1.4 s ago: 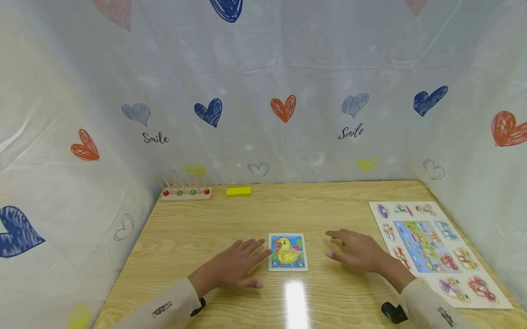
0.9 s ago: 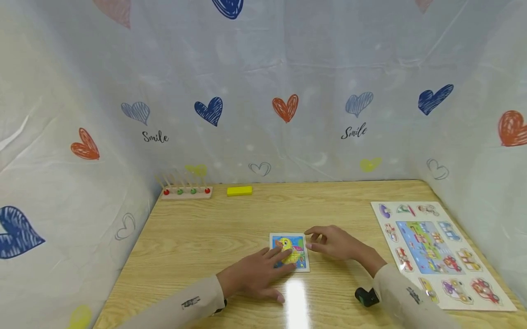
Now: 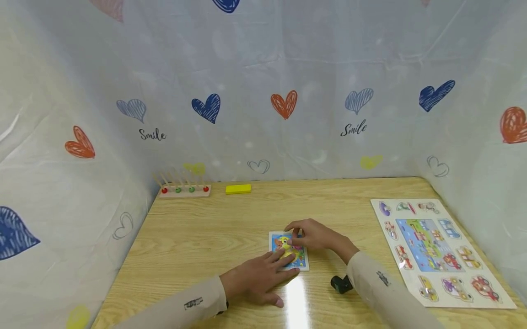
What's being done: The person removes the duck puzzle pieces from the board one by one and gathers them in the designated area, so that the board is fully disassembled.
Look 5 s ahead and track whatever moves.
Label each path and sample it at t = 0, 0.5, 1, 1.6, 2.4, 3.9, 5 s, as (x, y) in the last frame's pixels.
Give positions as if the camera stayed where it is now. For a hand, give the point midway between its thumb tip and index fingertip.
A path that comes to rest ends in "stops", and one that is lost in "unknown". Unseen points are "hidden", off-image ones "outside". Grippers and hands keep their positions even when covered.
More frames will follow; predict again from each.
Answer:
right hand: (284, 238) (280, 237) (277, 242) stops

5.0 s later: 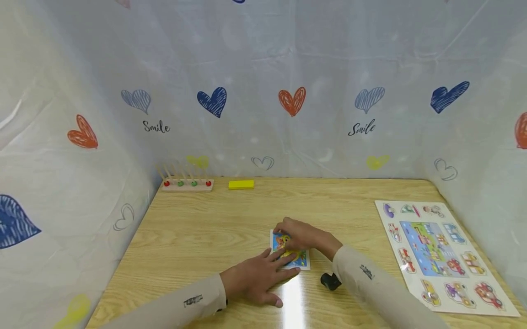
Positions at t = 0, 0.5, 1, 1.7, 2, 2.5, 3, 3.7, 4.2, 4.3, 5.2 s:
blue and orange duck beak puzzle piece: (278, 239) (278, 239) (278, 239) (278, 237) (278, 238) (278, 236) (288, 226) (310, 225) (315, 223) stops
right hand: (278, 241) (274, 241) (274, 241) (277, 236) (274, 235) (273, 236) (284, 224) (307, 222) (315, 220) stops

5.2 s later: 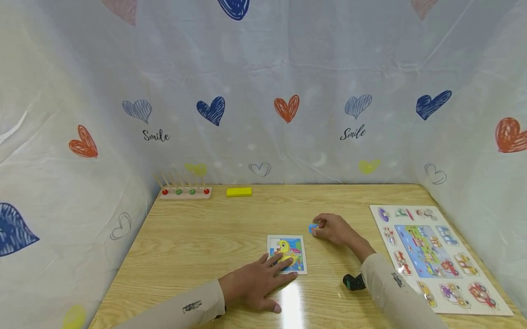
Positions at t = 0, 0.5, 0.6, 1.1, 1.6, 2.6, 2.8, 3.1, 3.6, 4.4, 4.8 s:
right hand: (311, 227) (311, 227) (311, 227) (311, 227) (311, 224) (284, 242) (283, 244) (281, 246) stops

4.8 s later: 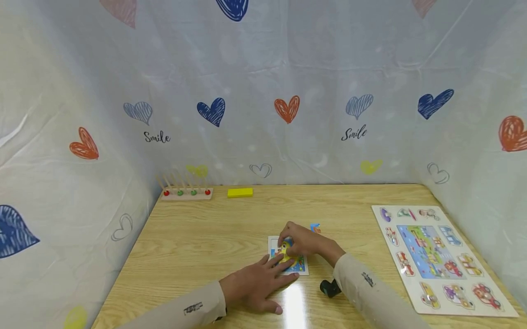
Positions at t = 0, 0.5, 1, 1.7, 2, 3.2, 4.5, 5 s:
yellow duck head puzzle piece: (287, 243) (287, 243) (287, 243) (286, 242) (286, 242) (291, 236) (309, 227) (318, 228)
right hand: (282, 251) (281, 249) (281, 248) (283, 246) (282, 245) (289, 236) (308, 226) (317, 226)

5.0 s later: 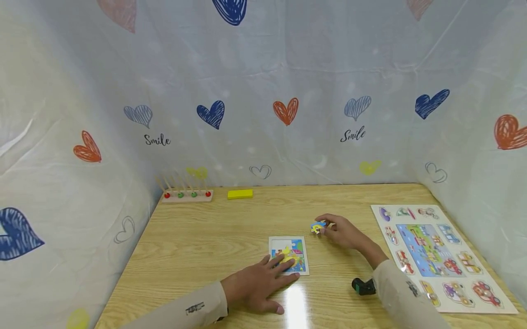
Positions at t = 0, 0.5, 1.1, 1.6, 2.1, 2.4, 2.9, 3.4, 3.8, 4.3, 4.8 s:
yellow duck head puzzle piece: (318, 228) (323, 228) (329, 226) stops
right hand: (317, 226) (323, 226) (329, 226) (330, 229) (330, 230) (330, 230) (330, 229) (329, 226) (319, 229) (304, 242) (294, 249)

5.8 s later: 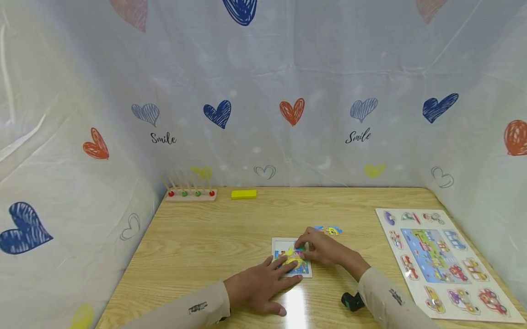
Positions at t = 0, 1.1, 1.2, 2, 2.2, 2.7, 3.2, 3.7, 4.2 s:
blue and green corner puzzle piece: (300, 249) (300, 249) (300, 249) (300, 248) (298, 249) (298, 247) (307, 242) (317, 239) (325, 241)
right hand: (295, 253) (295, 249) (295, 249) (296, 252) (294, 252) (294, 248) (304, 242) (313, 240) (322, 243)

